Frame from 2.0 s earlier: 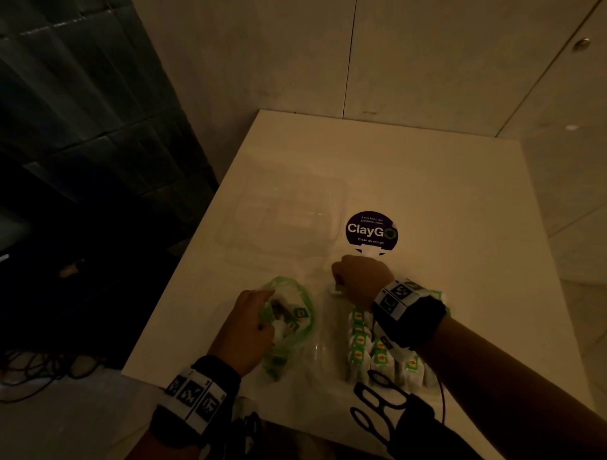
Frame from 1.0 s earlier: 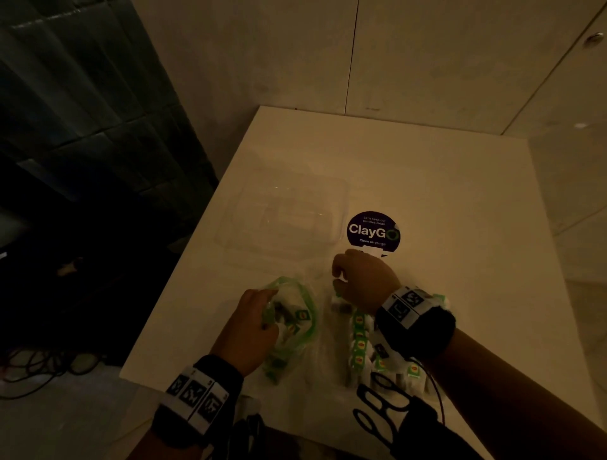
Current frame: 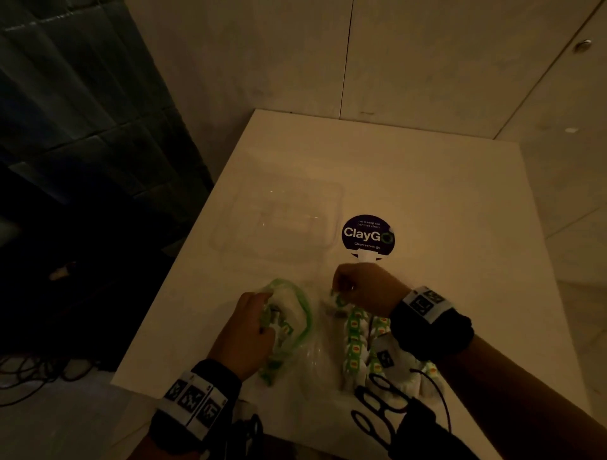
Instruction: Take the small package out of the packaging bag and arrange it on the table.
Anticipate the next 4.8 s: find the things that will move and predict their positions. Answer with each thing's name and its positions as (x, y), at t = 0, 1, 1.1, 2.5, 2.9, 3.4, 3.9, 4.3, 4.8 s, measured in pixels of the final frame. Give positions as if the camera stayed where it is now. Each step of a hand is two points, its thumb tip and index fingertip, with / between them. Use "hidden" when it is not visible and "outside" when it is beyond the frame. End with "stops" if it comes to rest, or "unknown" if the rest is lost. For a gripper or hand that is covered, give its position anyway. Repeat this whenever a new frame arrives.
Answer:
green plastic packaging bag: (285, 323) (287, 323) (288, 323) (263, 326) (262, 331) (282, 337) (286, 339) (283, 336) (268, 321)
small white packet with green label: (340, 301) (333, 317) (333, 314) (336, 304) stops
small white packet with green label: hidden hidden hidden hidden (260, 320) (340, 300) (329, 321) stops
left hand: (268, 322)/(274, 288) (268, 321)/(274, 287) (269, 321)/(275, 287) (252, 324)/(263, 294) (254, 322)/(256, 292) (259, 327)/(262, 295) stops
right hand: (345, 293)/(337, 293) (349, 313)/(331, 312) (352, 330)/(327, 323) (266, 343)/(258, 330) (262, 334)/(270, 332) (354, 291)/(348, 279) (332, 321)/(328, 314) (326, 299)/(321, 289) (261, 338)/(265, 335)

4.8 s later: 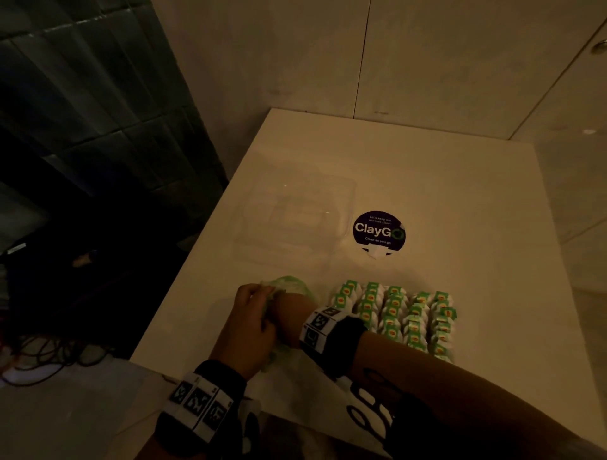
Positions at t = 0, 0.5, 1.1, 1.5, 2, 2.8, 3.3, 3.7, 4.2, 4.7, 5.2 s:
green plastic packaging bag: (283, 299) (283, 315) (297, 309) (299, 302) (310, 319) (310, 319) (310, 319) (310, 319) (301, 316) (278, 314) (241, 312)
small white packet with green label: hidden (297, 305) (308, 308) (299, 301) (290, 291) (341, 311) (343, 303) (340, 306) (338, 314) (337, 308) (336, 302)
left hand: (271, 314)/(276, 283) (268, 315)/(268, 283) (301, 313)/(294, 304) (300, 306)/(298, 304) (282, 290)/(288, 300) (288, 299)/(288, 294) (303, 308)/(303, 298) (316, 308)/(317, 297) (280, 298)/(278, 291) (258, 301)/(269, 299) (230, 283)/(236, 291)
right hand: (273, 323)/(276, 321) (308, 303)/(302, 293) (313, 299)/(306, 295) (301, 292)/(303, 293) (291, 293)/(286, 286) (342, 319)/(339, 312) (349, 281)/(343, 280) (342, 299)/(338, 293) (346, 306)/(342, 305) (284, 287)/(287, 284) (261, 295)/(258, 313)

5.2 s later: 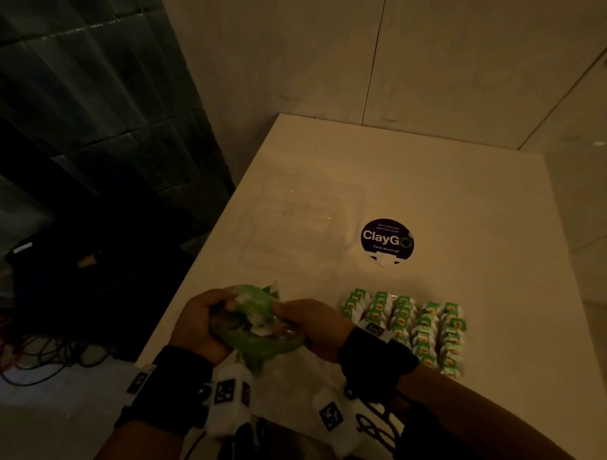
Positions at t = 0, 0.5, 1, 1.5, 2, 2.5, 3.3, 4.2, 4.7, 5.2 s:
green plastic packaging bag: (254, 322) (266, 336) (269, 300) (280, 298) (278, 293) (275, 309) (303, 311) (303, 316) (296, 302) (290, 319)
small white packet with green label: hidden hidden hidden hidden hidden hidden (348, 284) (346, 305) (345, 315) (345, 315)
left hand: (239, 290)/(246, 299) (265, 291)/(256, 311) (234, 301)/(237, 301) (277, 303)/(262, 287) (242, 301)/(263, 302) (267, 323)/(271, 294) (302, 340)/(285, 308) (310, 346)/(293, 306) (300, 346)/(282, 306) (294, 340)/(287, 311)
right hand: (271, 303)/(267, 321) (278, 288)/(280, 296) (301, 272)/(304, 281) (293, 269)/(295, 287) (296, 300)/(306, 264) (291, 316)/(266, 299) (335, 275)/(340, 288) (321, 311)/(313, 305) (292, 328)/(290, 320) (314, 293)/(315, 296)

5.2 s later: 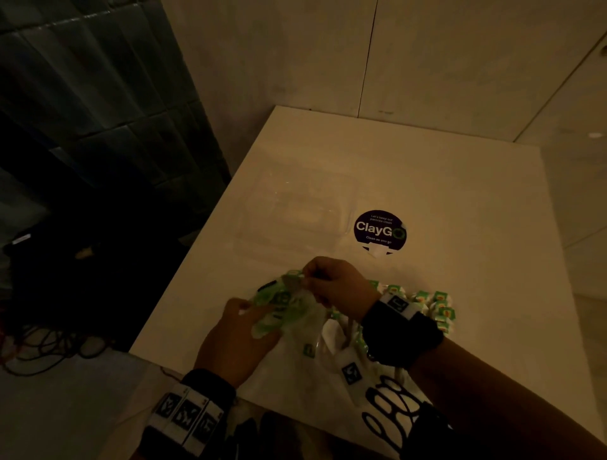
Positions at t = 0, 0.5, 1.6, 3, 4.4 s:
small white packet with green label: (293, 283) (337, 304) hidden hidden hidden
small white packet with green label: hidden (316, 311) (292, 372) (340, 318) (360, 283)
left hand: (284, 326)/(277, 298) (319, 311)/(323, 306) (285, 368)/(292, 365) (346, 313)/(348, 308) (333, 316)/(341, 323)
right hand: (304, 280)/(304, 283) (338, 308)/(321, 290) (324, 353)/(330, 330) (347, 308)/(344, 310) (366, 272)/(359, 266)

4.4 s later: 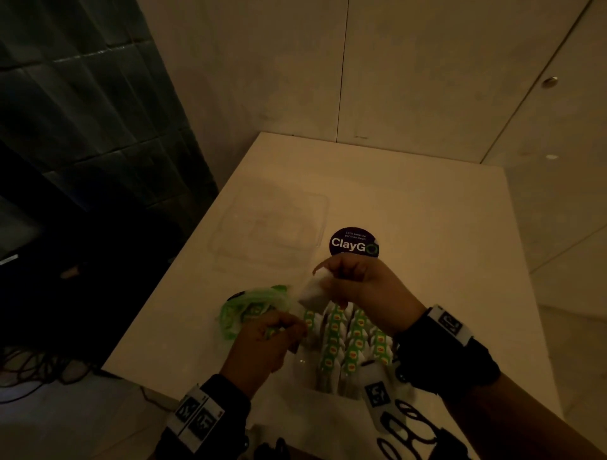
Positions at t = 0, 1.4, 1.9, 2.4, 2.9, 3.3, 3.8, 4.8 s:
small white packet with green label: (316, 291) (315, 325) (311, 331) (313, 320) (308, 320) (306, 313) (307, 335) hidden
small white packet with green label: hidden hidden hidden hidden hidden (278, 334) (284, 331) (294, 326)
left hand: (296, 325)/(302, 332) (303, 305)/(311, 301) (313, 305)/(316, 302) (306, 311)/(316, 301) (298, 310)/(305, 303) (307, 332)/(301, 340) (280, 341)/(284, 347) (289, 343)/(281, 315)
right hand: (322, 280)/(315, 275) (314, 319)/(315, 316) (305, 325)/(308, 326) (308, 308)/(309, 310) (308, 297)/(306, 304) (314, 308)/(316, 312) (314, 326)/(317, 331) (299, 326)/(312, 330)

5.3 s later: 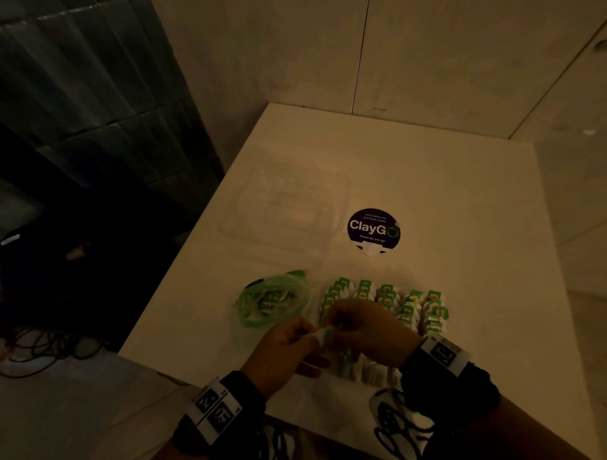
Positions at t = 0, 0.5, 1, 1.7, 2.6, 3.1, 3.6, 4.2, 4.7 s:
green plastic packaging bag: (273, 299) (273, 299) (274, 287) (254, 292) (274, 302) (275, 306) (265, 290) (271, 303) (268, 307)
small white packet with green label: hidden hidden hidden hidden hidden hidden hidden (296, 299) (306, 280)
left hand: (319, 337)/(316, 343) (280, 325)/(278, 333) (257, 304)/(266, 281) (263, 310)/(255, 278) (273, 322)/(263, 288) (275, 327)/(266, 291) (261, 330)/(254, 290) (270, 324)/(265, 301) (306, 290)/(318, 293)
right hand: (324, 338)/(328, 327) (331, 325)/(324, 318) (287, 299)/(281, 300) (270, 297)/(253, 288) (325, 343)/(325, 326) (305, 316)/(308, 304) (257, 314)/(263, 316) (308, 295)/(301, 291) (311, 298)/(307, 296)

